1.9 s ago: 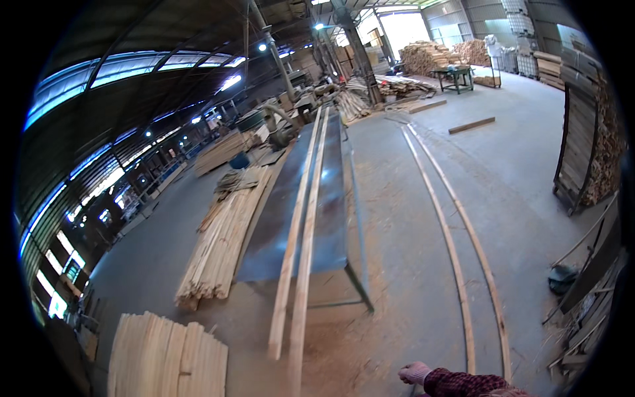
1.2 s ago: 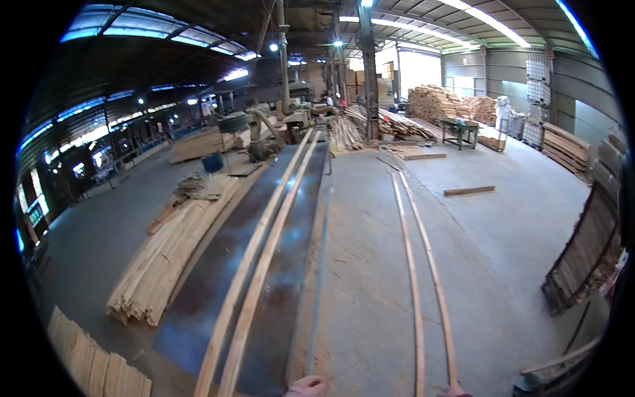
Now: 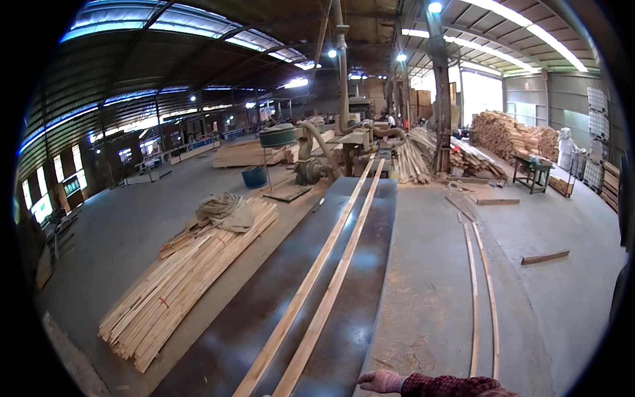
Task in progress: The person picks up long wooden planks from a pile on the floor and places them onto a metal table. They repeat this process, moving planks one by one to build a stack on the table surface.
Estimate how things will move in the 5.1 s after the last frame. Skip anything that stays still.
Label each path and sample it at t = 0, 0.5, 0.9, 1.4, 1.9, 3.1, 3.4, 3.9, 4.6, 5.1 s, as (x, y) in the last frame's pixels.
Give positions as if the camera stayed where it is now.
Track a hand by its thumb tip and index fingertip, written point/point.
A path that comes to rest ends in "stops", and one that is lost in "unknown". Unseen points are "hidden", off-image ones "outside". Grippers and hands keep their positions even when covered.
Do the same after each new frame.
long wooden plank: (332, 290) (347, 290) (355, 285) (355, 288) (355, 288) (352, 297) (319, 378) outside outside outside
long wooden plank: (306, 286) (306, 286) (306, 286) (299, 299) (345, 287) (347, 295) (313, 377) outside outside outside
right hand: (360, 387)/(358, 383) (323, 374)/(313, 367) (334, 361)/(329, 359) (286, 347)/(281, 340) (330, 362)/(325, 357) (345, 343)/(337, 334) (342, 329)/(338, 327) (331, 343)/(327, 338) (330, 337)/(328, 329) (337, 339)/(327, 335)

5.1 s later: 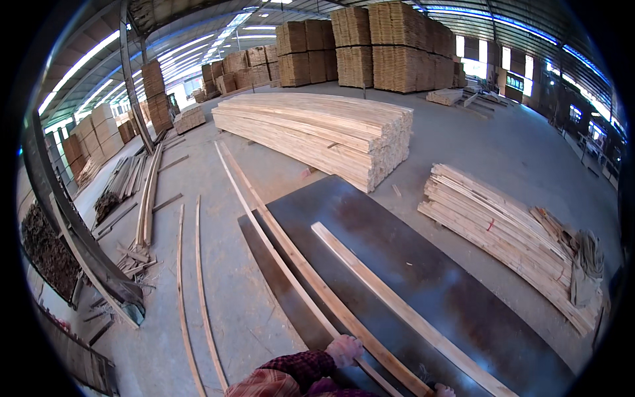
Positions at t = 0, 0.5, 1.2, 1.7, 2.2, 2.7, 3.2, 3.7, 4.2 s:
long wooden plank: (332, 332) (335, 340) outside outside outside stops
long wooden plank: (357, 331) (346, 330) outside outside outside stops
long wooden plank: (407, 313) (407, 313) (407, 313) (407, 313) (407, 313) (544, 390) (491, 394) outside outside
left hand: (354, 364)/(353, 354) (354, 360)/(361, 350) (347, 338)/(344, 331) (352, 346)/(350, 338) (355, 348)/(351, 348) (360, 351)/(357, 349) (354, 360)/(359, 350) (355, 364)/(367, 347) (359, 354)/(362, 347)
right hand: outside/(433, 395) outside outside outside outside (495, 396)/(499, 391) (432, 373)/(436, 366) outside outside

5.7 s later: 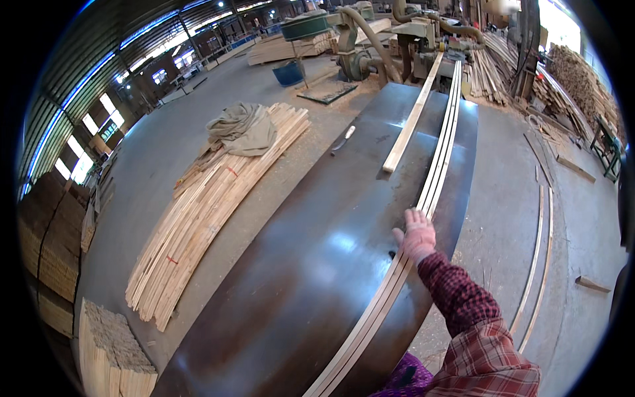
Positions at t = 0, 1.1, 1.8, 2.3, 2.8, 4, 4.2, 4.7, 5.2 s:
long wooden plank: (383, 280) (383, 280) outside outside outside (356, 360) (343, 368) outside outside
right hand: (395, 231)/(410, 210) (363, 279)/(360, 269) (325, 361)/(317, 349) (320, 374)/(302, 364) (313, 380)/(317, 371) (369, 347)/(351, 332) (370, 343)/(352, 328) (332, 326)/(344, 319) (337, 280)/(341, 270)

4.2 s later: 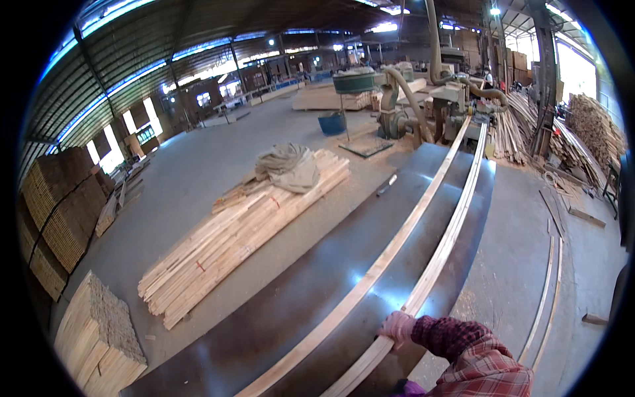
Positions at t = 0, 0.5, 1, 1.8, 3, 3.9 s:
long wooden plank: (408, 301) outside stops
long wooden plank: (359, 291) (359, 291) (359, 291) (356, 296) (392, 301) outside
right hand: (395, 348)/(381, 335) (365, 329)/(374, 327) (373, 293)/(376, 286) (326, 356)/(320, 351) (349, 346)/(365, 343) (331, 380)/(325, 370)

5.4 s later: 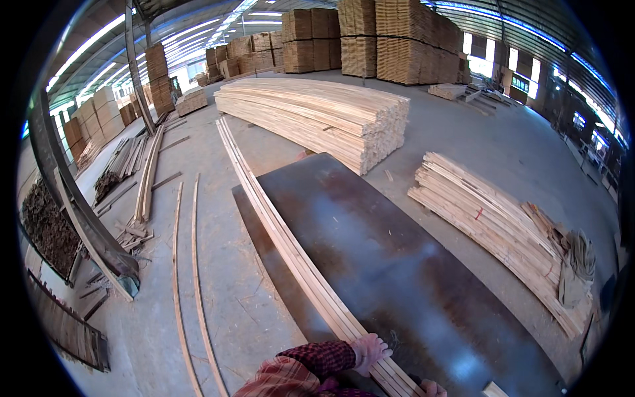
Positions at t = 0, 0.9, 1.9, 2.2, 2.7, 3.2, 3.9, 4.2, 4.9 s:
left hand: (367, 373)/(385, 352) (371, 371)/(398, 348) (373, 372)/(398, 350) (373, 374)/(399, 349) (373, 374)/(400, 350) (373, 373)/(397, 349) (373, 374)/(392, 353) (373, 374)/(400, 350) (335, 299)/(349, 287)
right hand: (417, 392)/(419, 389) (422, 382)/(427, 383) (421, 387)/(430, 387) (421, 387)/(430, 387) (423, 387)/(431, 387) (421, 391)/(426, 390) (416, 391)/(422, 390) (421, 384)/(426, 385) (429, 383)/(435, 384)

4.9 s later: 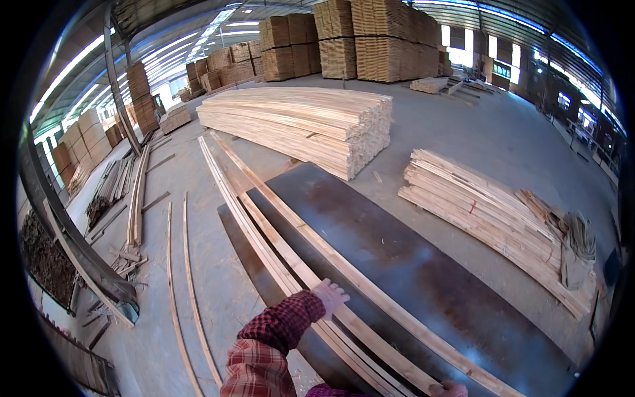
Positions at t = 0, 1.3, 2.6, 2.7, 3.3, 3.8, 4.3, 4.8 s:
long wooden plank: (347, 318) (508, 290) (497, 307) (496, 304) (495, 300) (454, 268) stops
long wooden plank: (372, 291) (372, 291) (372, 291) (372, 291) (372, 291) (372, 291) (435, 359) (359, 335)
long wooden plank: hidden hidden hidden hidden hidden (515, 390) (468, 360) (468, 360)
left hand: (328, 315)/(342, 301) (394, 221)/(401, 205) (399, 256)/(411, 243) (399, 254)/(413, 240) (402, 256)/(416, 237) (371, 370)/(381, 355) (369, 383)/(379, 369) (371, 380)/(382, 365)
right hand: (433, 391)/(440, 390) (499, 285)/(503, 290) (489, 302)/(495, 306) (486, 298)/(493, 301) (487, 304)/(492, 301) (450, 347)/(454, 352) (434, 381)/(449, 366) outside/(445, 396)

